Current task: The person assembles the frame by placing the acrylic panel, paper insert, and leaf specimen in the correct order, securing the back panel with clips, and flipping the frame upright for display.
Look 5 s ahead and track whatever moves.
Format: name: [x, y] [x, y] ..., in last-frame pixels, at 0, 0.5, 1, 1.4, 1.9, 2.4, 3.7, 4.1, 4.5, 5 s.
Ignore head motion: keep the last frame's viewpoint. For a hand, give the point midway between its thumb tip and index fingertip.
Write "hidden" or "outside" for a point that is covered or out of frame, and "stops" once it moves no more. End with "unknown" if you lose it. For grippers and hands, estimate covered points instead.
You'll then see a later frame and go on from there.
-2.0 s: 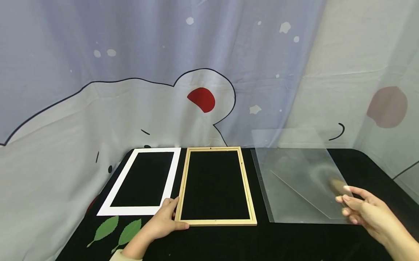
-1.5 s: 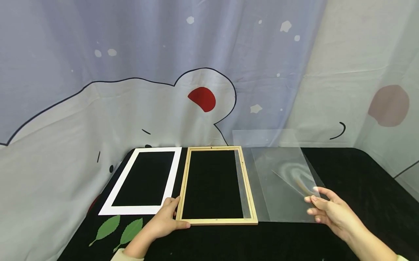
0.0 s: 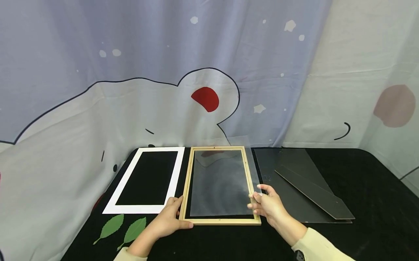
right hand: [254, 189] [249, 190] [246, 189] [246, 189] [244, 190] [243, 191] [242, 201] [243, 196] stops

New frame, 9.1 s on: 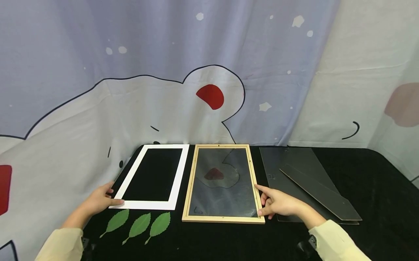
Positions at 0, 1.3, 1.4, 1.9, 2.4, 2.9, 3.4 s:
white paper mat insert: [154, 175] [154, 175] [154, 175] [152, 172] [150, 165] [150, 158] [169, 160]
left hand: [119, 190] [121, 198] [121, 198] [116, 196] [112, 187] [113, 184] [133, 189]

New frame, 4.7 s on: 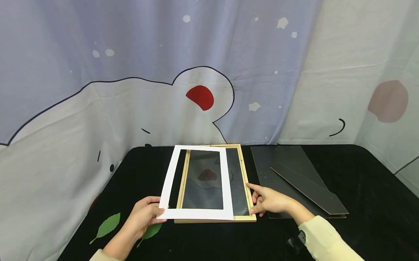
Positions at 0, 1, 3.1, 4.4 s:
white paper mat insert: [198, 180] [207, 179] [215, 179] [215, 179]
left hand: [163, 204] [174, 203] [182, 202] [186, 210]

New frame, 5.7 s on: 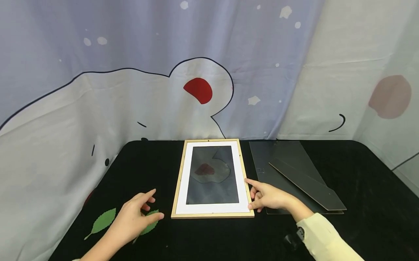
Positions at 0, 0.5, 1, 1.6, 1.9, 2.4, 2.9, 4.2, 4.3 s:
green leaf: [151, 222] [151, 222] [151, 222] [149, 223] [149, 223] [151, 211] [167, 174] [210, 144] [210, 144]
left hand: [159, 201] [141, 220] [138, 232] [137, 238] [135, 239] [137, 224] [154, 186] [199, 151] [199, 151]

